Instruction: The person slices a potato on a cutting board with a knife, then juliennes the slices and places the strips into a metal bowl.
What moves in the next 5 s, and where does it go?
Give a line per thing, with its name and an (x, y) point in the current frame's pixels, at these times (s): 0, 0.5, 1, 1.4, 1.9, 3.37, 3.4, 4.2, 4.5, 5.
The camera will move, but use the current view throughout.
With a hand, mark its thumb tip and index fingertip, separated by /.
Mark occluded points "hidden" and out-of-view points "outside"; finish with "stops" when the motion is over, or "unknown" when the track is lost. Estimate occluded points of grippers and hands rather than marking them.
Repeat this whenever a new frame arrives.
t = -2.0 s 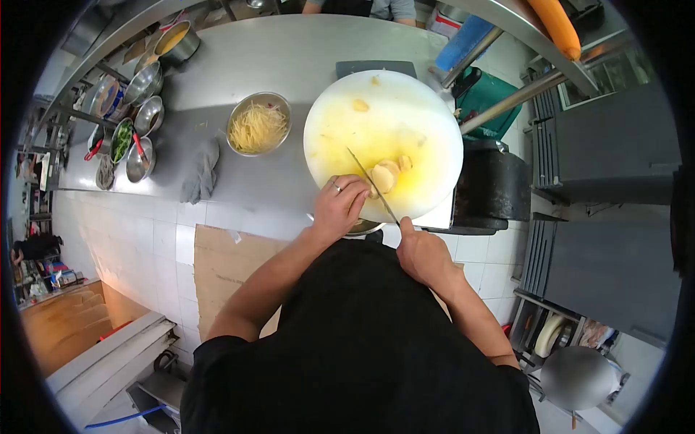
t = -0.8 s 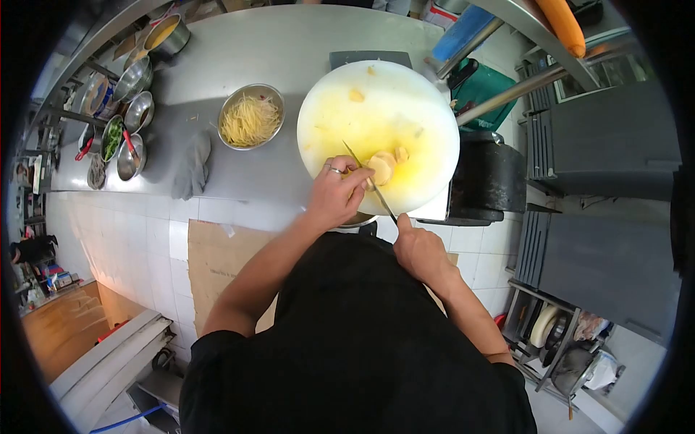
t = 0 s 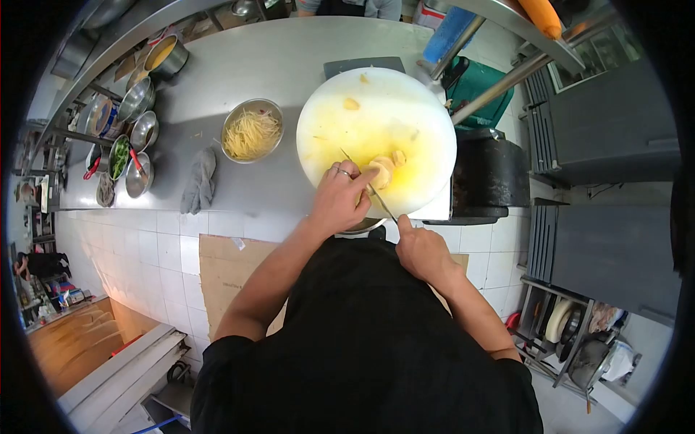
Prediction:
red-handled chef's knife: (378, 197) (381, 199) (382, 201) (381, 198) hidden (384, 205) (382, 204) (378, 200) (378, 198) (388, 208)
left hand: (363, 190)/(370, 179) (360, 188)/(363, 184) (363, 187)/(364, 181) (369, 192)/(366, 165) (362, 192)/(360, 182) stops

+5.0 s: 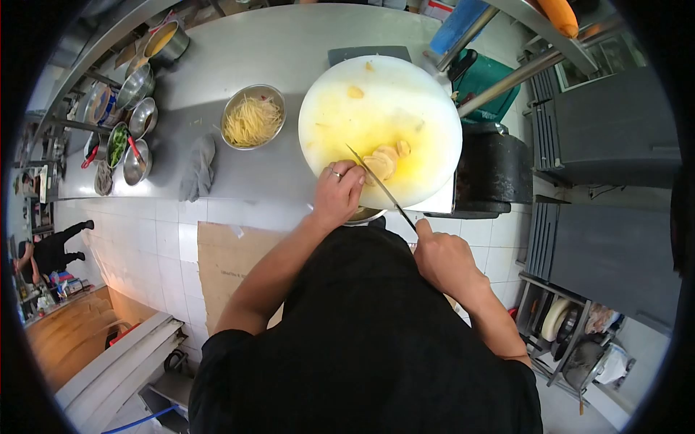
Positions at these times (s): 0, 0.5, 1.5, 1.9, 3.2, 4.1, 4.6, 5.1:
right hand: (422, 247)/(427, 238) (423, 249)/(428, 241) (409, 237)/(412, 223) (411, 236)/(414, 223) (410, 234)/(414, 223) (419, 241)/(423, 231) (416, 238)/(421, 229) (415, 239)/(418, 227)

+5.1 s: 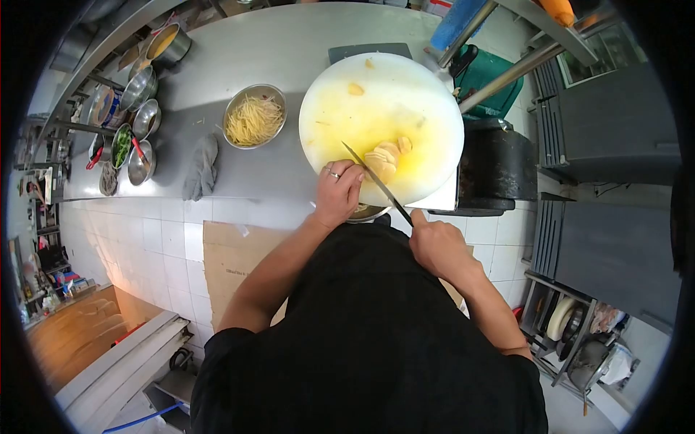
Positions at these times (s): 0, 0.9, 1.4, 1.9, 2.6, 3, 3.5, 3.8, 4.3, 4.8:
red-handled chef's knife: (387, 194) (384, 192) (386, 193) (429, 144) stops
thin oval potato slice: (355, 89) (355, 89) (355, 89) (355, 89) (355, 89) (355, 89) (355, 98) (355, 103) (380, 175) (405, 169)
thin potato slice: hidden hidden hidden hidden (418, 101) (414, 96) (410, 95) (413, 103) (383, 176) (405, 169)
left hand: (360, 175)/(360, 171) (362, 182)/(365, 168) (363, 181)/(360, 172) (376, 179)/(365, 155) (387, 186)/(371, 151) (378, 161)/(357, 132) (363, 95)/(356, 84) (356, 107)/(347, 103) (381, 180)/(368, 171) (386, 183)/(368, 149)
right hand: (416, 236)/(419, 224) (410, 230)/(416, 221) (411, 232)/(417, 221) (444, 191)/(451, 181) (419, 122)/(426, 116) (411, 104)/(420, 103) (409, 98)/(420, 99) (414, 102)/(422, 103) (386, 170)/(384, 174) (408, 163)/(407, 165)

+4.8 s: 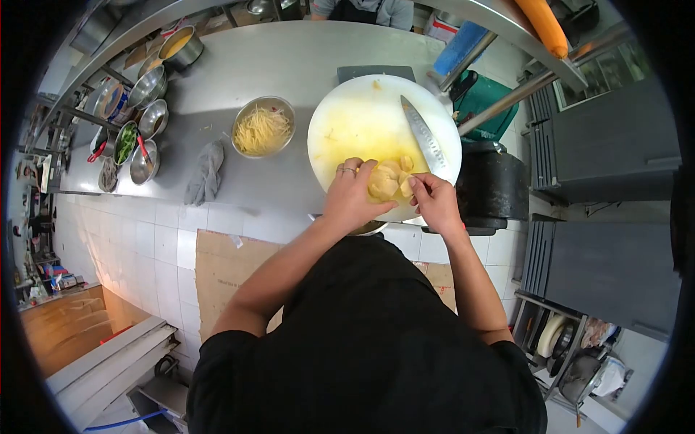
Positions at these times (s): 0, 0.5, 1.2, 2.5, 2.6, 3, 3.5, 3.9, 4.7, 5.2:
red-handled chef's knife: (433, 155) (433, 155) (434, 156) (434, 181) (432, 181) (430, 185) (414, 185) (413, 188) (405, 187) (408, 191)
small potato end piece: (406, 163) (406, 163) (406, 163) (427, 164) (427, 161) (421, 167) stops
left hand: (389, 199)/(373, 166) (381, 204)/(374, 180) (398, 198)/(382, 155) (389, 191)/(396, 170) (387, 188)/(396, 167) (389, 188)/(393, 173) (386, 182)/(392, 178) stops
right hand: (410, 181)/(408, 183) (401, 182)/(403, 169) (444, 195)/(458, 168) (451, 228)/(451, 210) (449, 229)/(448, 211) (445, 232)/(445, 218) (433, 231)/(437, 221) (429, 231)/(440, 232) stops

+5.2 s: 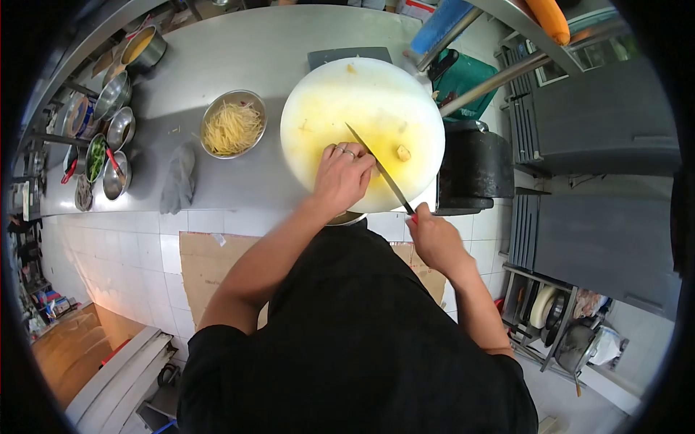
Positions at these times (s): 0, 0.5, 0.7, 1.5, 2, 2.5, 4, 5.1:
right hand: (412, 224)/(425, 223) (419, 228)/(432, 226) (405, 215)/(417, 213) (404, 218)/(416, 216) (404, 221)/(416, 219) (411, 227)/(425, 224) (409, 229)/(424, 227) (398, 221)/(411, 219)

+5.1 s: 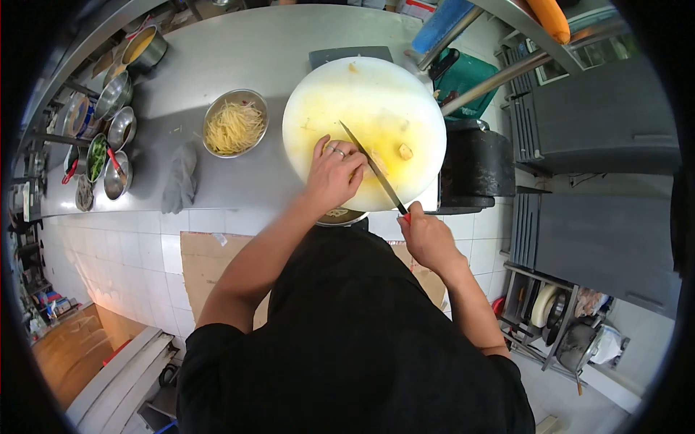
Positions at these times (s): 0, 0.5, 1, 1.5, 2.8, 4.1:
right hand: (400, 219)/(413, 218) (401, 222)/(413, 220) (411, 229)/(425, 227) (401, 219)/(414, 218) (404, 229)/(419, 227) (394, 222)/(407, 218)

